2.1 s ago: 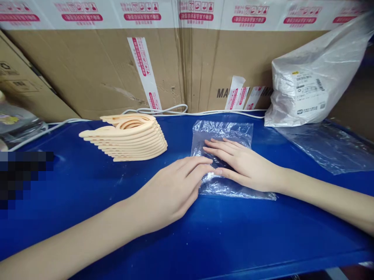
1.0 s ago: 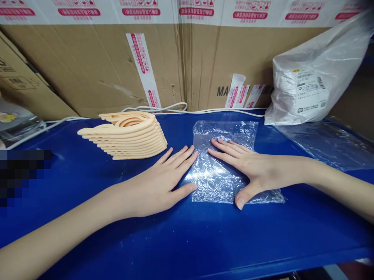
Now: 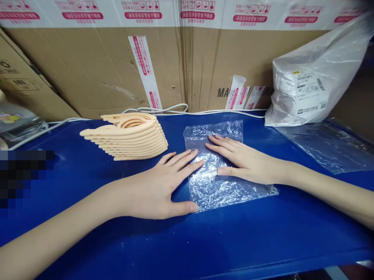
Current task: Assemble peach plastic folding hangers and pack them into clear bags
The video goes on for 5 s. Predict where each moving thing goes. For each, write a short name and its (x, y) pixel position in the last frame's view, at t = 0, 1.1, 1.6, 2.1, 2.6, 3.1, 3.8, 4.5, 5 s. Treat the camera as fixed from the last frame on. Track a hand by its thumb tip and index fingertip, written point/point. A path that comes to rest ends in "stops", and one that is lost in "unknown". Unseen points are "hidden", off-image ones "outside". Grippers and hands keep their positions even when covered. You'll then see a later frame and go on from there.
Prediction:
clear plastic bag: (219, 163) (224, 163) (220, 171) (216, 174) (214, 176) (214, 174) (217, 169) stops
left hand: (202, 208)/(203, 161) (187, 191)/(215, 175) (197, 179)/(200, 163) (206, 202)/(198, 160) (199, 195)/(196, 154) unknown
right hand: (218, 176)/(206, 145) (235, 135)/(227, 137) (240, 149)/(237, 158) (235, 162)/(224, 158) (224, 194)/(202, 159) (227, 200)/(203, 154) (231, 197)/(206, 151) (233, 195)/(210, 145) (233, 197)/(210, 144)

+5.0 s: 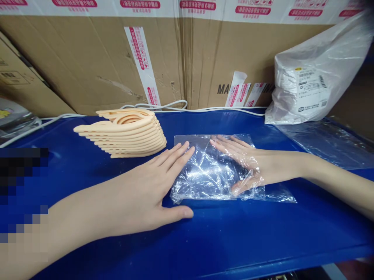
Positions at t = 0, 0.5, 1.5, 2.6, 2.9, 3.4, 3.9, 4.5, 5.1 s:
peach folding hanger: (119, 122) (119, 122) (119, 122) (184, 153) (204, 162) (207, 161) (209, 154) (210, 161) (267, 118)
left hand: (192, 208)/(191, 150) (194, 197)/(188, 149) unknown
right hand: (234, 196)/(210, 141) (246, 174)/(220, 150) (252, 145)/(235, 121) (246, 125)/(233, 122) (236, 164)/(233, 164) (234, 165)/(245, 169) (239, 158)/(243, 161) (229, 186)/(215, 130) (268, 134)/(254, 96)

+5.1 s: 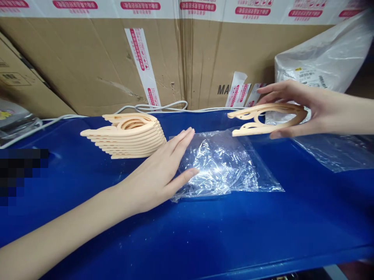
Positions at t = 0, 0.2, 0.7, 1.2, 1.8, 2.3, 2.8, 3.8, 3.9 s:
peach folding hanger: (268, 119) (269, 133) (224, 147) (210, 149) (196, 149) stops
left hand: (200, 171)/(195, 132) (200, 174)/(192, 139) (202, 179)/(199, 146) (209, 194)/(218, 170) (208, 195)/(218, 172) unknown
right hand: (269, 134)/(255, 96) (273, 144)/(255, 118) (235, 157)/(223, 121) (230, 153)/(221, 126) (218, 150)/(217, 126) (216, 149)/(215, 128) (228, 140)/(223, 124) (232, 139)/(228, 126) (234, 136)/(229, 122)

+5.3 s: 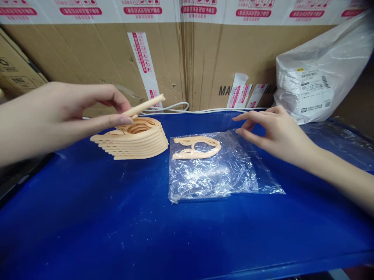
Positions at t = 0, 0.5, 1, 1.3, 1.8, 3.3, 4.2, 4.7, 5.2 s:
peach folding hanger: hidden (220, 177) (218, 175) (217, 170) (220, 170) (209, 161) hidden hidden (232, 169)
right hand: (239, 130)/(233, 125) (222, 165)/(212, 155) (224, 171)/(212, 155) (228, 164)/(217, 147) (229, 164)/(214, 148) (226, 164)/(225, 166) unknown

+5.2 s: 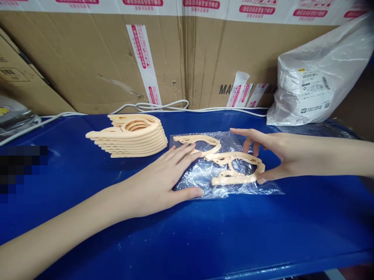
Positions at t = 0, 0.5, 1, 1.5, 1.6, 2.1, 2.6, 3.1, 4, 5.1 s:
peach folding hanger: (235, 169) (218, 173) (217, 174) (216, 176) (216, 176) (216, 173) (209, 175) (203, 176) (203, 167) (203, 167)
peach folding hanger: (125, 127) (125, 127) (125, 127) (125, 127) (125, 127) (125, 127) (125, 127) (125, 127) (125, 127) (133, 122)
left hand: (201, 193)/(202, 154) (203, 189)/(201, 155) (204, 192)/(202, 155) (206, 196)/(200, 155) (206, 200)/(200, 155) (204, 196)/(199, 154) (204, 194)/(200, 155) (206, 192)/(204, 154) (209, 187)/(199, 142) (151, 141)/(149, 106)
right hand: (255, 178)/(230, 131) (244, 177)/(218, 133) (245, 181)/(216, 139) (245, 182)/(217, 143) (244, 185)/(216, 144) (242, 186)/(212, 139) (233, 189)/(210, 143) (230, 187)/(208, 145) (235, 167)/(218, 132) (241, 144)/(229, 120)

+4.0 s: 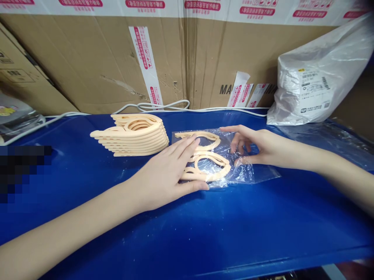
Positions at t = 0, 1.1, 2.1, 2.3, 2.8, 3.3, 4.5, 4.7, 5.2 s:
peach folding hanger: (129, 126) (138, 121) (216, 156) (215, 157) (253, 120) hidden (220, 142) (216, 140) (201, 140)
left hand: (210, 183)/(200, 141) (155, 139)/(152, 106) (210, 181)/(205, 131) (213, 181)/(205, 137) (213, 179)/(205, 128) (207, 176)/(207, 152) (206, 177)/(203, 145) (205, 177)/(207, 154) (205, 181)/(216, 166)
right hand: (235, 164)/(219, 131) (241, 143)/(229, 120) (237, 159)/(239, 158) (232, 187)/(222, 123) (254, 140)/(245, 98) unknown

